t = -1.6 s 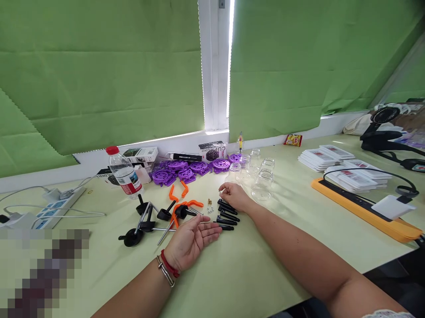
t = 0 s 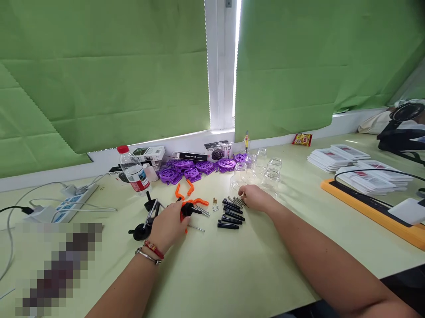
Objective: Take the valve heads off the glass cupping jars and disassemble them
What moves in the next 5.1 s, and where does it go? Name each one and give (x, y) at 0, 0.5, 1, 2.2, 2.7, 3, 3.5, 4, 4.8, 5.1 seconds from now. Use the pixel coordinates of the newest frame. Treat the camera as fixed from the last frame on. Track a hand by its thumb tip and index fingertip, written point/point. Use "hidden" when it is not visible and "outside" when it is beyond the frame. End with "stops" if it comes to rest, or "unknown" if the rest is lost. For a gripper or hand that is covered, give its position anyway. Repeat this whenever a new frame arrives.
black valve head with metal rod: (187, 209) (187, 207) (174, 198) (196, 212) (200, 213) (198, 209) (193, 208) (173, 197) (179, 199) (137, 187)
orange plastic lever: (183, 218) (183, 218) (183, 209) (190, 215) (194, 215) (192, 223) (184, 222) (177, 204) (190, 201) (194, 214)
left hand: (188, 216)/(185, 211) (187, 212)/(185, 211) (174, 203)/(171, 195) (198, 216)/(204, 207) (197, 215)/(202, 204) (200, 214)/(201, 210) (190, 210)/(194, 208) (176, 196)/(179, 197) (186, 199)/(188, 196) (139, 184)/(145, 184)
right hand: (244, 200)/(239, 197) (232, 196)/(228, 197) (218, 204)/(216, 208) (201, 201)/(203, 209) (204, 201)/(206, 207) (200, 217)/(197, 205) (203, 209)/(204, 212) (204, 220)/(207, 222) (188, 212)/(191, 214) (187, 219)/(193, 221)

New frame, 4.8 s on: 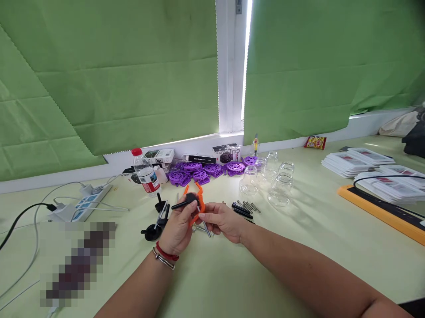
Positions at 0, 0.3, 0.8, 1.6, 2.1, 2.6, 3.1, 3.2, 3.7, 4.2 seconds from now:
black valve head with metal rod: (191, 201) (151, 188) (140, 210) (142, 215) stops
orange plastic lever: (201, 203) (204, 216) (189, 209) stops
left hand: (197, 201)/(198, 198) (153, 185)/(158, 186) (142, 217)/(144, 211) (139, 199)/(132, 193) (144, 212)/(141, 213) (149, 211)/(147, 213) (160, 223)/(161, 219) (157, 222)/(159, 219) (148, 223)/(149, 224) (164, 230)/(175, 219)
right hand: (199, 214)/(201, 216) (198, 221)/(204, 223) (199, 201)/(201, 201) (250, 198)/(245, 195) (256, 205)/(254, 207) (256, 209)/(254, 211) stops

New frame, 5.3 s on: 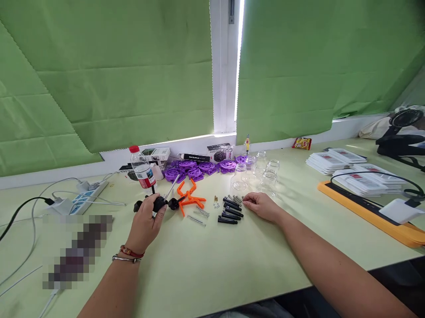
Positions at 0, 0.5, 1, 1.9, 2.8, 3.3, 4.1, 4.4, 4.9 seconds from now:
black valve head with metal rod: (159, 204) (170, 213) (171, 213) (186, 219) stops
left hand: (165, 207)/(161, 194) (183, 220)/(177, 203) (181, 216)/(176, 207) (194, 207)/(193, 210) stops
right hand: (245, 202)/(243, 204) (219, 200)/(216, 201) (219, 200)/(217, 201) (221, 207)/(222, 206) (221, 208)/(221, 207) (221, 206)/(224, 212) (221, 202)/(225, 212) (221, 202)/(221, 211) (221, 203)/(221, 208)

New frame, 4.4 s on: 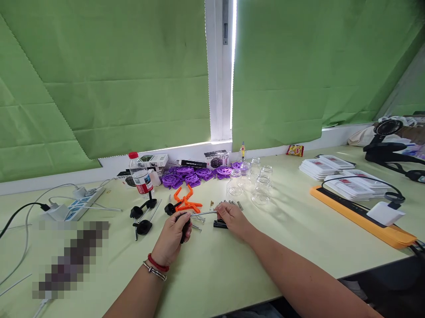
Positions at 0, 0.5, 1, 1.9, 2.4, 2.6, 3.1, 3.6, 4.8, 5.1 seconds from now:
black valve head with metal rod: (185, 222) (183, 221) (183, 221) (184, 222) (183, 222) (178, 223) (144, 234) (141, 237) stops
black valve head with metal rod: (143, 228) (143, 228) (143, 228) (143, 228) (143, 228) (143, 228) hidden hidden hidden (178, 204)
left hand: (191, 212)/(191, 216) (191, 211)/(190, 217) (192, 212)/(191, 217) (191, 212)/(191, 218) (191, 211)/(191, 217) (191, 221)/(188, 224) (154, 245)/(150, 243) (140, 216)/(135, 218) unknown
right hand: (216, 206)/(217, 215) (216, 207)/(217, 213) (216, 210)/(218, 213) (216, 211)/(219, 216) (216, 212)/(220, 218) (213, 221)/(215, 227) (205, 240)/(205, 245) (208, 238)/(207, 243) (214, 201)/(211, 203) (206, 205)/(209, 208)

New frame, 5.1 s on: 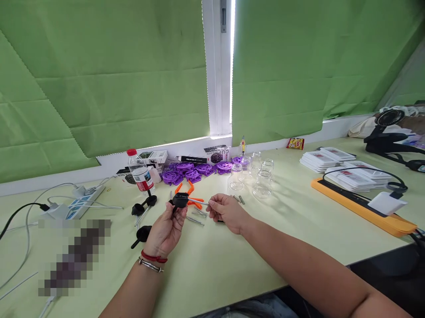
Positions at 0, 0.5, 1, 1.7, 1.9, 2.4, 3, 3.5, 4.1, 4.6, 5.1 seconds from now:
black valve head with metal rod: (180, 201) (182, 212) (184, 212) (186, 213) (186, 213) (186, 214) (185, 216) stops
left hand: (171, 204)/(178, 203) (196, 210)/(190, 208) (197, 207)/(192, 208) (196, 209)/(194, 211) stops
right hand: (208, 201)/(211, 204) (214, 202)/(217, 205) (216, 202)/(218, 201) (218, 201)/(219, 201) (218, 202)/(218, 202) (217, 200)/(220, 208) (217, 200)/(220, 208) (216, 200)/(219, 205) (216, 204)/(216, 204) (215, 203)/(215, 205) (217, 200)/(217, 206)

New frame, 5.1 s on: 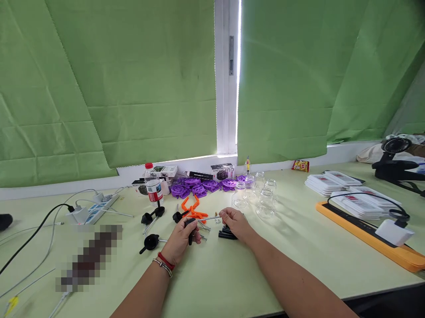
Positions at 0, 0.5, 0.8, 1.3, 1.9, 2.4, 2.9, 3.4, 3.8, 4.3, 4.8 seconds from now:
black valve head with metal rod: (190, 225) (191, 224) (190, 224) (190, 224) (176, 217) (143, 224) (152, 224) stops
black valve head with metal rod: (177, 216) (177, 216) (177, 216) (177, 216) (177, 216) (177, 216) (177, 216) (177, 213) (172, 211) (177, 213) (189, 220)
left hand: (199, 220)/(197, 223) (200, 220)/(198, 223) (200, 220)/(198, 224) (200, 220)/(198, 223) (185, 215)/(181, 212) (149, 223)/(147, 223) (177, 221)/(176, 208) (180, 214)/(178, 212) (171, 207)/(166, 200) (185, 211)/(182, 210) (194, 215)/(194, 217)

